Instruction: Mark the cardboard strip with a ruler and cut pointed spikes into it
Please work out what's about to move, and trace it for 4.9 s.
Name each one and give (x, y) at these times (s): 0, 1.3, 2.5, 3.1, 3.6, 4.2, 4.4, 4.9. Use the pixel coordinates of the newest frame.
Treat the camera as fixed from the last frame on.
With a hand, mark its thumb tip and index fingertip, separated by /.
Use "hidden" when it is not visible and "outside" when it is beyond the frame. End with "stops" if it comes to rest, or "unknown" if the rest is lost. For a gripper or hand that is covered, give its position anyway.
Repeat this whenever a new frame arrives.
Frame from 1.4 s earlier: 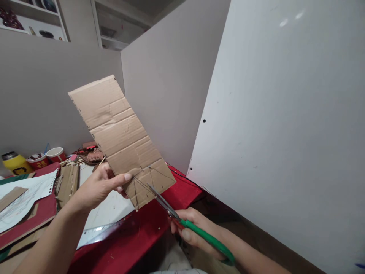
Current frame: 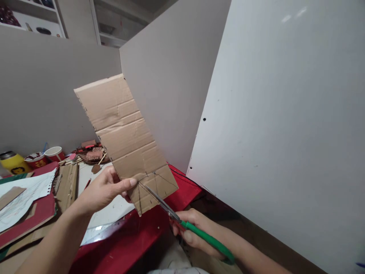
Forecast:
brown cardboard strip: (125, 143) (131, 145) (134, 141) (151, 139) (157, 118) (162, 123) (153, 125) (148, 145)
scissors with green and orange handles: (178, 219) (177, 222) (183, 228) (189, 240) (182, 229) (176, 220) (179, 218) (177, 214)
left hand: (138, 181)/(137, 184) (144, 186)/(144, 185) (146, 192)/(144, 197) (146, 207)/(158, 206) (138, 199)/(144, 200) (136, 195)/(137, 199) (139, 189)/(143, 188) (142, 183)/(146, 174)
right hand: (184, 235)/(182, 240) (184, 233)/(178, 245) (191, 241)/(189, 253) (201, 251)/(203, 273) (189, 237)/(194, 257) (183, 231)/(192, 242) (186, 230)/(193, 240) (183, 222)/(183, 234)

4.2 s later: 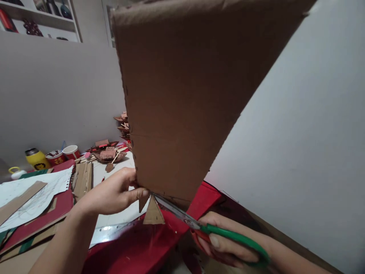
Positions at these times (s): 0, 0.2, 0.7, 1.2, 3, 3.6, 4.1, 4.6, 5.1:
brown cardboard strip: (180, 114) (169, 118) (163, 140) (169, 140) (149, 168) (62, 157) (60, 161) (57, 166) (54, 171)
scissors with green and orange handles: (197, 226) (200, 224) (197, 219) (200, 223) (181, 228) (130, 190) (133, 198) (134, 197) (137, 196)
left hand: (152, 194)/(153, 198) (154, 187)/(158, 187) (157, 182)/(161, 172) (164, 185)/(167, 178) (156, 203)/(153, 194) (99, 184)/(88, 188) unknown
right hand: (208, 240)/(218, 255) (212, 239)/(219, 252) (207, 229)/(205, 243) (209, 228)/(206, 252) (189, 246)/(196, 245) (131, 205)/(142, 199) (137, 212)/(143, 200) (137, 212)/(143, 201) (141, 211)/(148, 201)

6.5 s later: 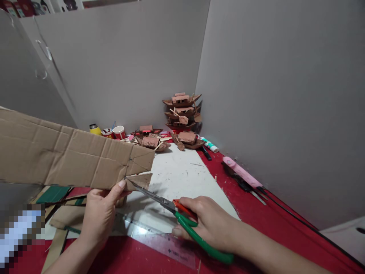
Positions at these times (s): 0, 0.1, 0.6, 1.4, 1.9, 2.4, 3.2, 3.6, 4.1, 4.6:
brown cardboard strip: (74, 158) (74, 159) (81, 159) (71, 155) (73, 154) (92, 162) (105, 165) (92, 160) (106, 165) (128, 180)
scissors with green and orange handles: (173, 209) (174, 209) (176, 208) (181, 212) (178, 211) (177, 213) (176, 216) (177, 210) (206, 178) (210, 198)
left hand: (128, 181)/(128, 180) (128, 181)/(127, 180) (129, 184)/(127, 181) (128, 182)/(128, 184) (129, 184)/(130, 190) (134, 187)/(133, 188) (132, 190)/(131, 192) (123, 183)/(119, 191) (138, 189)/(138, 186) (156, 200)/(153, 192)
right hand: (174, 232)/(188, 223) (174, 231)/(188, 223) (175, 232)/(189, 223) (181, 241)/(197, 230) (176, 232)/(191, 226) (174, 235)/(191, 228) (173, 243)/(191, 236) (176, 233)/(191, 225) (184, 192)/(191, 195) (180, 208)/(185, 205)

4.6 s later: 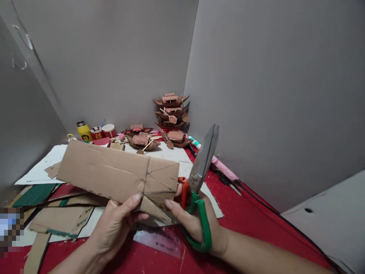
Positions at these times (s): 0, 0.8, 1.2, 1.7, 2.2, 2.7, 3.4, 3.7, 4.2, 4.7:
brown cardboard strip: (117, 177) (114, 175) (98, 164) (68, 150) (71, 148) (97, 159) (102, 160) (111, 166) (114, 168) (113, 168)
scissors with green and orange handles: (194, 190) (180, 184) (178, 175) (169, 210) (162, 213) (162, 210) (162, 212) (163, 214) (164, 220) (161, 223)
left hand: (144, 195)/(141, 188) (140, 197)/(140, 194) (123, 182)/(121, 180) (102, 170)/(103, 169) (85, 169)/(97, 170) (98, 170)/(106, 163) (110, 173)/(116, 170) (113, 174)/(118, 173) (115, 176)/(119, 173) (112, 175)/(118, 172)
right hand: (167, 201)/(172, 198) (162, 203)/(158, 194) (167, 187)/(175, 199) (169, 242)/(178, 225) (164, 241)/(175, 224) (162, 238)/(171, 222) (162, 233)/(174, 230) (161, 235)/(175, 230) (163, 246)/(180, 236) (160, 247)/(175, 239)

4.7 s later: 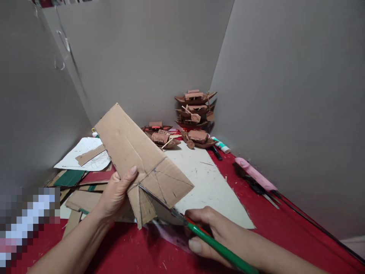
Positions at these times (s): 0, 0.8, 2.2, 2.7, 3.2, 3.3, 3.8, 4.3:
brown cardboard strip: (140, 161) (145, 170) (109, 149) (107, 147) (116, 149) (118, 150) (122, 153) (126, 156)
scissors with green and orange handles: (185, 221) (186, 227) (193, 202) (188, 207) (189, 209) (188, 209) stops
left hand: (140, 168)/(143, 165) (138, 168)/(143, 170) (129, 163)/(129, 168) (138, 167)/(137, 172) (138, 170)/(135, 173) (139, 171)/(133, 177) (142, 177)/(133, 182) (142, 177)/(134, 180)
right hand: (186, 244)/(199, 239) (188, 250)/(200, 245) (188, 222)/(200, 220) (186, 227)/(202, 225) (190, 231)/(205, 229) (192, 234)/(206, 230) (189, 233)/(204, 230) (187, 236)/(202, 233)

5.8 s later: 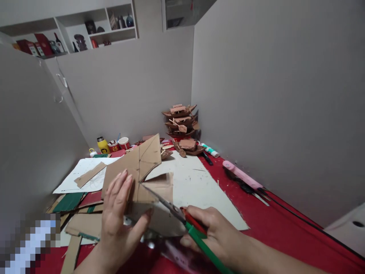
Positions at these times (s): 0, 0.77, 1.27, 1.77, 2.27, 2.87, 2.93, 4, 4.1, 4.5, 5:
brown cardboard strip: (134, 171) (135, 208) (136, 234) (137, 249) (136, 253) (134, 260) (134, 261) (133, 201) (132, 195) (156, 173) (138, 164)
scissors with green and orange handles: (184, 218) (198, 205) (180, 197) (178, 198) (180, 201) (181, 203) (181, 203) (185, 178) (179, 178) (198, 165) (198, 167)
right hand: (179, 241)/(193, 235) (188, 227)/(193, 203) (180, 215)/(187, 198) (178, 214)/(186, 196) (180, 213)/(188, 197) (180, 218)/(190, 201) (181, 218)/(190, 201) (180, 185)/(177, 201) (179, 182)/(171, 201) (186, 188)/(187, 182) (183, 181)/(186, 188)

